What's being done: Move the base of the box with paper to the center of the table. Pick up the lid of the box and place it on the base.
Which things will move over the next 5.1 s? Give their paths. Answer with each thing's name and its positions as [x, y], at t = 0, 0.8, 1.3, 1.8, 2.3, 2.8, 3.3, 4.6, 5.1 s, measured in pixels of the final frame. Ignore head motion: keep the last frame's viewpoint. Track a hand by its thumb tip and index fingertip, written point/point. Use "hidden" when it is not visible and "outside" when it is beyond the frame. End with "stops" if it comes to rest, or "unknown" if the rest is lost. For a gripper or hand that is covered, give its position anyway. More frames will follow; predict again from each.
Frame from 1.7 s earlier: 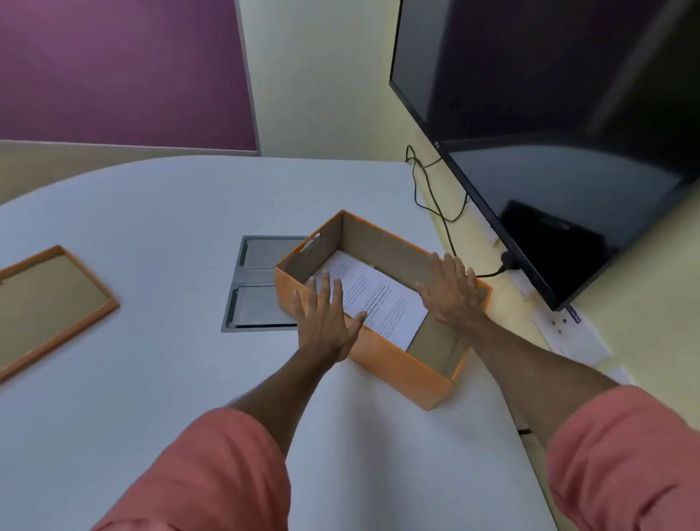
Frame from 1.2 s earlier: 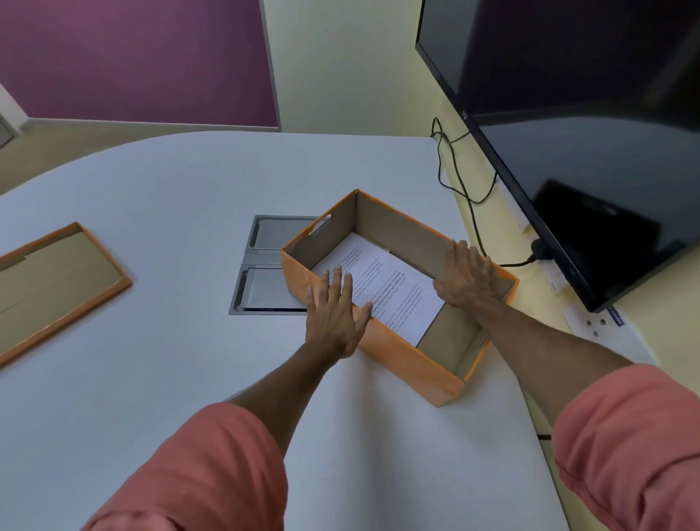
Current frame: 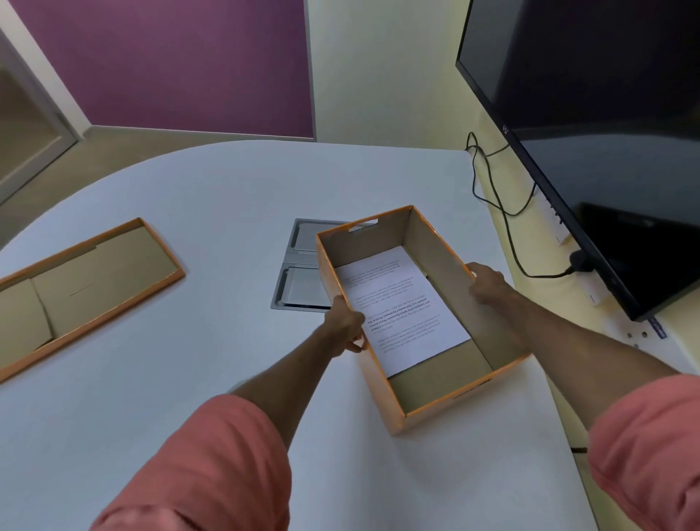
orange cardboard box base with paper: [418, 315] [316, 364] [298, 388] [298, 389] [297, 398] stops
orange cardboard box lid: [71, 296] [71, 296] [71, 296] [71, 296] [71, 296] [71, 296] [71, 296] [106, 309] [116, 300]
left hand: [358, 321]/[349, 304] [224, 353]/[231, 329] [201, 368]/[211, 349] [217, 359]/[205, 336] [158, 323]/[146, 290] [34, 302]/[23, 268] [14, 314]/[18, 287] [46, 281]/[45, 277] [50, 288]/[52, 285]
right hand: [476, 287]/[463, 273] [373, 365]/[375, 352] [346, 400]/[351, 388] [322, 367]/[353, 347] [200, 317]/[236, 277] [77, 294]/[114, 255] [50, 309]/[80, 280] [148, 301]/[178, 280] [170, 300]/[177, 291]

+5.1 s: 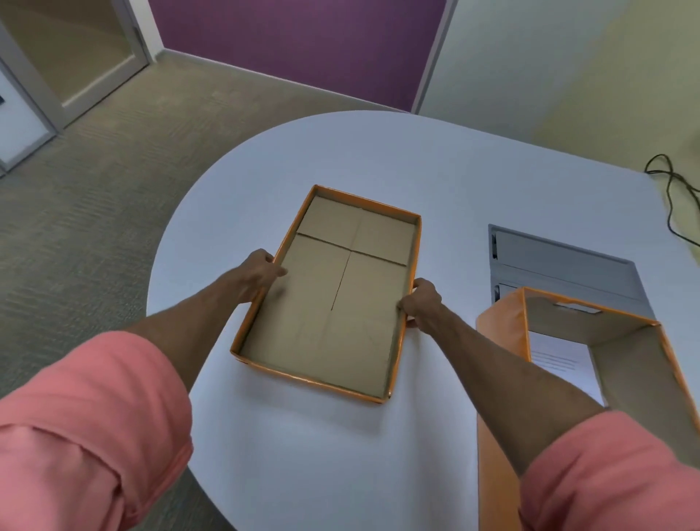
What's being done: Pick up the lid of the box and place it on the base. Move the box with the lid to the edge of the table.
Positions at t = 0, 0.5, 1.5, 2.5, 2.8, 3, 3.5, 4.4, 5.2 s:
orange cardboard box lid: [337, 293] [439, 274] [676, 347] outside outside [685, 323] [627, 398] [617, 458] [633, 476]
left hand: [285, 272]/[274, 265] [370, 270]/[373, 235] outside/[674, 242] [658, 243]/[583, 253] [626, 236]/[576, 251] [625, 245]/[568, 251] [573, 335]/[525, 306] [572, 400]/[532, 367] [584, 465]/[538, 414]
right hand: [408, 308]/[405, 296] [525, 290]/[522, 272] outside outside outside outside outside outside outside

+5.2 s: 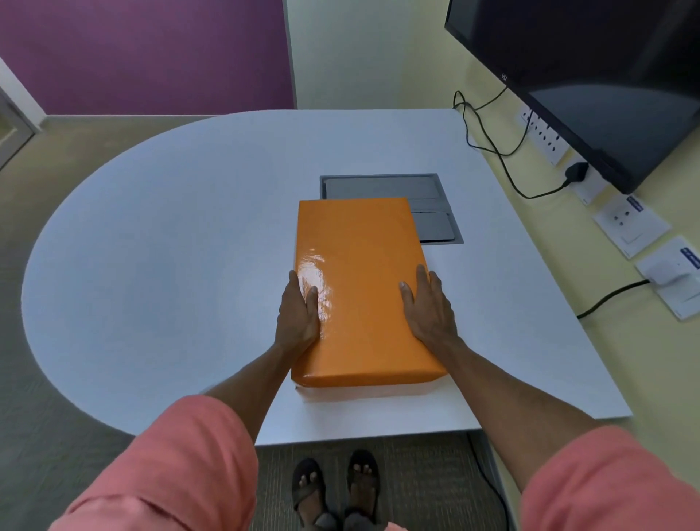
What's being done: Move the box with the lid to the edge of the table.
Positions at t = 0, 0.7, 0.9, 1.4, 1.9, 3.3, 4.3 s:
orange cardboard box base with paper: [367, 392] [367, 392] [367, 392] hidden hidden [609, 417] [695, 418]
orange cardboard box lid: [363, 290] [364, 289] [365, 290] [367, 293] [368, 293] [517, 308] [559, 312]
left hand: [315, 287]/[295, 271] [322, 270]/[303, 251] [328, 247]/[309, 229] [348, 251]/[327, 230] [331, 248]/[300, 233] [458, 282]/[440, 283] [503, 286]/[481, 287]
right hand: [403, 283]/[422, 266] [393, 275]/[414, 251] [381, 252]/[398, 228] [372, 242]/[382, 223] [388, 241]/[416, 221] [564, 280]/[568, 284] [604, 287]/[607, 286]

